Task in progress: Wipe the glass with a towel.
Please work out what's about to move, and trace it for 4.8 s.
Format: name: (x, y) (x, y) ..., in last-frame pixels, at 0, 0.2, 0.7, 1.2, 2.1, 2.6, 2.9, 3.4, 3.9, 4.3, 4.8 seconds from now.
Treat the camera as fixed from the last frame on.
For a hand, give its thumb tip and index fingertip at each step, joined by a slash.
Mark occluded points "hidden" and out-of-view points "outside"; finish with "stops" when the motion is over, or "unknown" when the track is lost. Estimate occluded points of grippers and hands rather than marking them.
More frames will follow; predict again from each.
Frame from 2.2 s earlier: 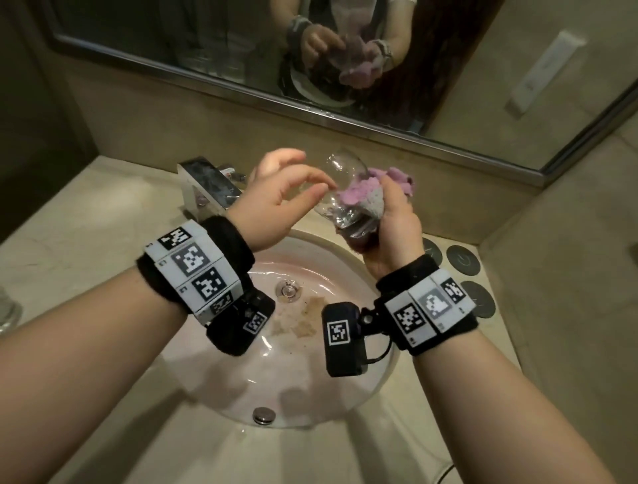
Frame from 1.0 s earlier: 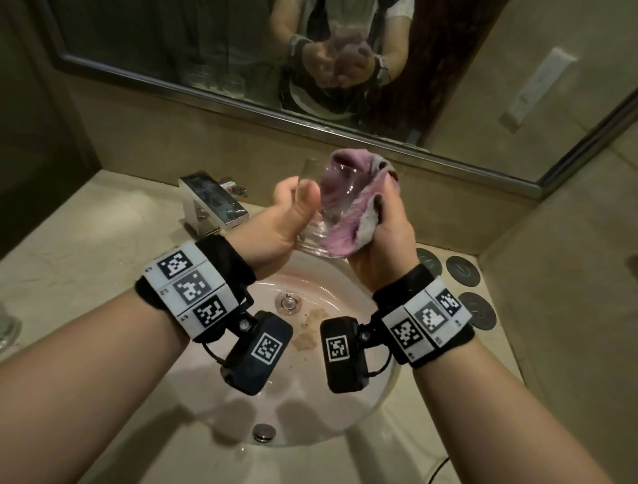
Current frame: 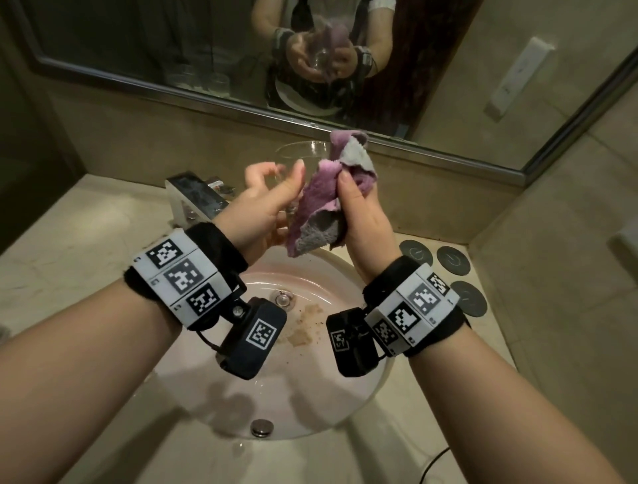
clear drinking glass: (300, 182) (308, 181) (314, 169) (308, 180) (328, 180) (327, 145) (333, 165) (302, 207) (279, 251) (288, 221) (293, 213)
purple and grey towel: (329, 195) (327, 193) (346, 181) (337, 190) (361, 184) (355, 171) (370, 174) (398, 178) (347, 237) (318, 216) (317, 207)
left hand: (306, 166)/(293, 171) (307, 142)/(305, 166) (330, 150)/(318, 169) (323, 144)/(322, 164) (363, 179)/(335, 165) (308, 118)/(314, 114) (368, 196)/(345, 145) (318, 220)/(295, 187) (284, 283)/(286, 225) (275, 200)/(283, 223) (280, 186)/(304, 215)
right hand: (333, 168)/(331, 151) (328, 174)/(333, 143) (357, 154)/(333, 149) (342, 165)/(330, 153) (372, 149)/(347, 164) (368, 154)/(354, 141) (381, 148)/(348, 161) (411, 139)/(428, 143) (349, 241)/(356, 211) (324, 199)/(313, 194) (339, 189)/(320, 180)

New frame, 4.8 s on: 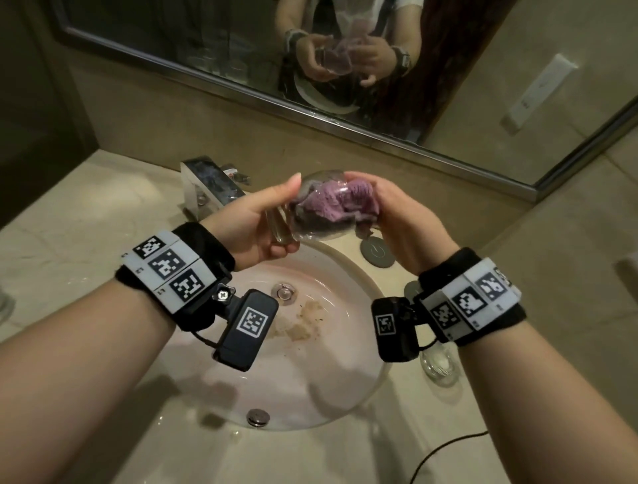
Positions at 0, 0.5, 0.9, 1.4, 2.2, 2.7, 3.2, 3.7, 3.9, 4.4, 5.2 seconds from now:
clear drinking glass: (314, 207) (328, 213) (338, 193) (342, 186) (345, 182) (349, 181) (343, 182) (348, 172) (350, 163) (358, 162) (350, 167)
purple and grey towel: (338, 203) (340, 209) (349, 190) (358, 182) (355, 179) (361, 178) (358, 177) (365, 170) (362, 161) (372, 159) (365, 167)
left hand: (304, 178)/(323, 210) (336, 183)/(329, 207) (321, 150)/(339, 203) (337, 167)/(319, 165) (324, 133)/(335, 194) (321, 131)/(330, 189) (338, 177)/(320, 150) (340, 171)/(331, 138) (328, 125)/(344, 181) (349, 137)/(329, 138) (347, 140)/(327, 161)
right hand: (363, 187)/(344, 176) (325, 249)/(329, 198) (334, 228)/(345, 183) (332, 218)/(350, 172) (332, 212)/(352, 170) (338, 213)/(357, 170) (336, 213)/(350, 169) (340, 205)/(354, 162) (339, 198)/(355, 155) (348, 194)/(360, 150) (339, 200)/(352, 158)

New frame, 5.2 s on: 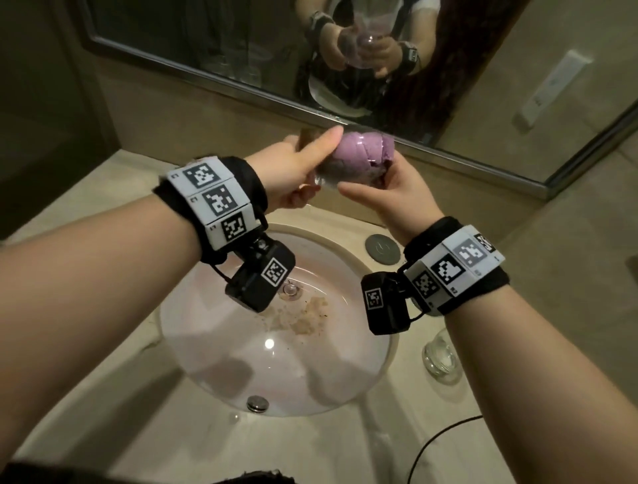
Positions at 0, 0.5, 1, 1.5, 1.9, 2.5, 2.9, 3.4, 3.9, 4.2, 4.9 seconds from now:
clear drinking glass: (345, 158) (325, 193) (326, 222) (321, 223) (313, 219) (317, 211) (299, 205) (299, 185) (309, 186) (321, 186) (326, 198)
purple and grey towel: (359, 158) (336, 191) (340, 224) (337, 226) (322, 221) (334, 209) (398, 204) (338, 187) (370, 194) (346, 221) (366, 233)
left hand: (340, 131)/(325, 154) (305, 158)/(317, 202) (312, 236)/(304, 199) (311, 220)/(294, 204) (288, 185)/(310, 224) (301, 195)/(301, 194) (272, 184)/(284, 202) (274, 165)/(278, 185) (286, 176)/(304, 196) (314, 203)/(300, 188) (335, 223)/(303, 145)
right hand: (333, 189)/(347, 149) (325, 225)/(334, 183) (320, 246)/(335, 212) (315, 251)/(329, 214) (305, 249)/(319, 206) (344, 211)/(337, 202) (439, 195)/(422, 190) (354, 195)/(347, 175) (382, 206)/(379, 192) (358, 205)/(348, 201) (384, 218)/(356, 209)

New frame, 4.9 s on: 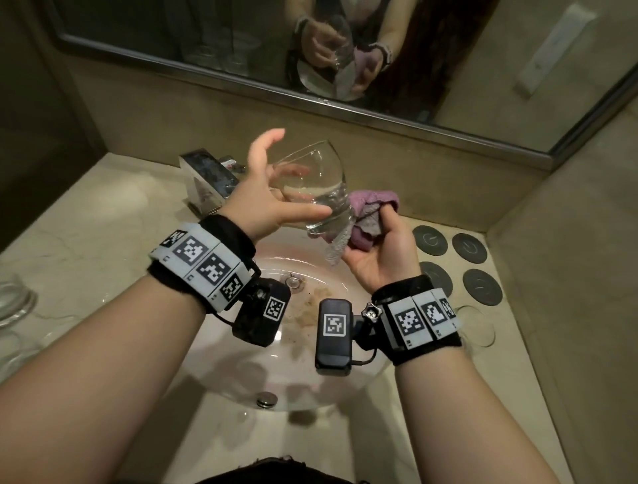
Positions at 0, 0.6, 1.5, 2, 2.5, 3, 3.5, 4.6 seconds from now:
clear drinking glass: (317, 187) (324, 188) (329, 186) (314, 192) (332, 174) (325, 192) (317, 176) (323, 166)
purple and grey towel: (363, 220) (369, 228) (367, 214) (337, 194) (348, 222) (366, 203) (359, 228) (381, 162)
left hand: (328, 212)/(289, 132) (341, 202)/(312, 152) (337, 172)/(332, 175) (326, 172)/(320, 183) (331, 152)/(336, 165) (341, 192)/(313, 159) (337, 160)/(293, 139) (321, 163)/(328, 168)
right hand: (381, 202)/(351, 196) (388, 206)/(363, 189) (383, 189)/(355, 173) (348, 211)/(341, 166) (364, 188)/(338, 199) (379, 179)/(348, 184) (378, 202)/(350, 199) (389, 116)/(364, 136)

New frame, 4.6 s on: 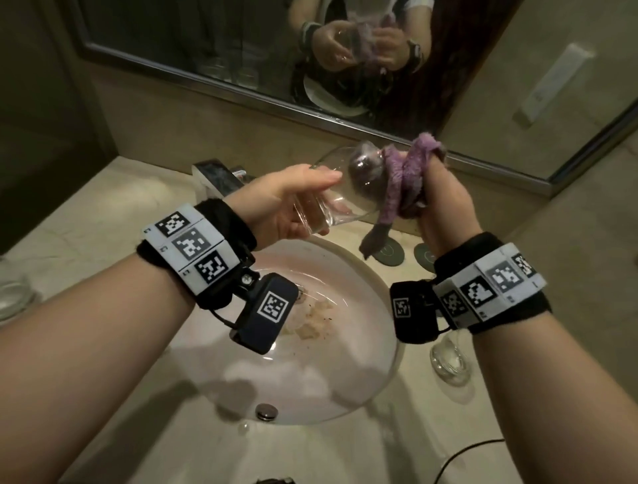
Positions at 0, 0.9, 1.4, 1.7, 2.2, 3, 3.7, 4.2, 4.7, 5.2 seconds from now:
clear drinking glass: (341, 187) (327, 202) (323, 199) (341, 210) (352, 232) (505, 348) (521, 371) (502, 358) (509, 362) (509, 362)
purple and grey towel: (396, 185) (426, 189) (349, 181) (410, 207) (387, 234) (507, 323) (461, 327) (443, 313) (457, 307) (384, 309)
left hand: (341, 184)/(344, 188) (333, 221)/(325, 185) (312, 171)/(331, 210) (331, 192)/(344, 217) (335, 255)/(368, 233) (526, 427)/(501, 322) (448, 326)/(454, 281) (434, 319)/(441, 287) (437, 313)/(441, 287) (362, 316)/(356, 271)
right hand: (405, 142)/(380, 159) (448, 160)/(402, 165) (379, 183)/(359, 186) (429, 180)/(413, 185) (407, 210)/(363, 221) (512, 377)/(534, 320) (511, 381)/(542, 344) (495, 371)/(519, 331) (533, 344)/(578, 306) (387, 309)/(395, 305)

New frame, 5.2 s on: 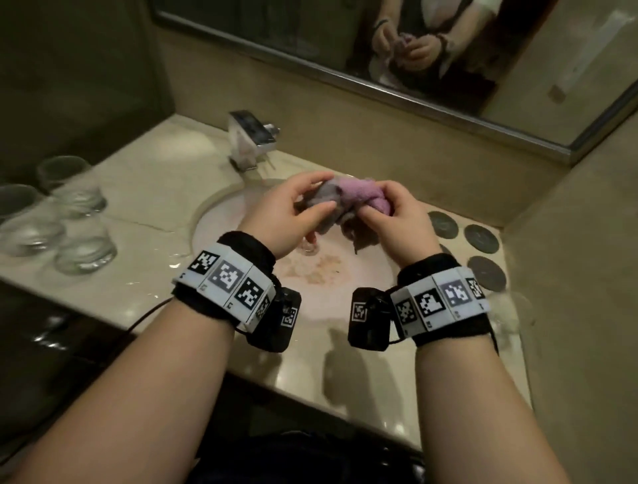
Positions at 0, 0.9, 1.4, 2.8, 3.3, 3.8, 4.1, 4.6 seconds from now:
purple and grey towel: (350, 202) (193, 173) (285, 198) (314, 154) (337, 167) (336, 153) (353, 178) (337, 163)
clear drinking glass: (83, 242) (48, 220) (122, 198) (286, 165) (309, 156) (311, 146) (322, 152) (314, 144)
left hand: (329, 201)/(330, 169) (91, 243)/(96, 233) (147, 202)/(153, 204) (284, 166)/(296, 164) (301, 164)/(311, 161) (302, 156)/(316, 156) (324, 172)/(329, 169) (299, 141)/(312, 141)
right hand: (354, 206)/(358, 197) (200, 163)/(187, 157) (297, 178)/(293, 183) (306, 163)/(324, 112) (345, 139)/(336, 136) (330, 147)/(340, 125) (346, 149)/(326, 155) (329, 160)/(345, 137)

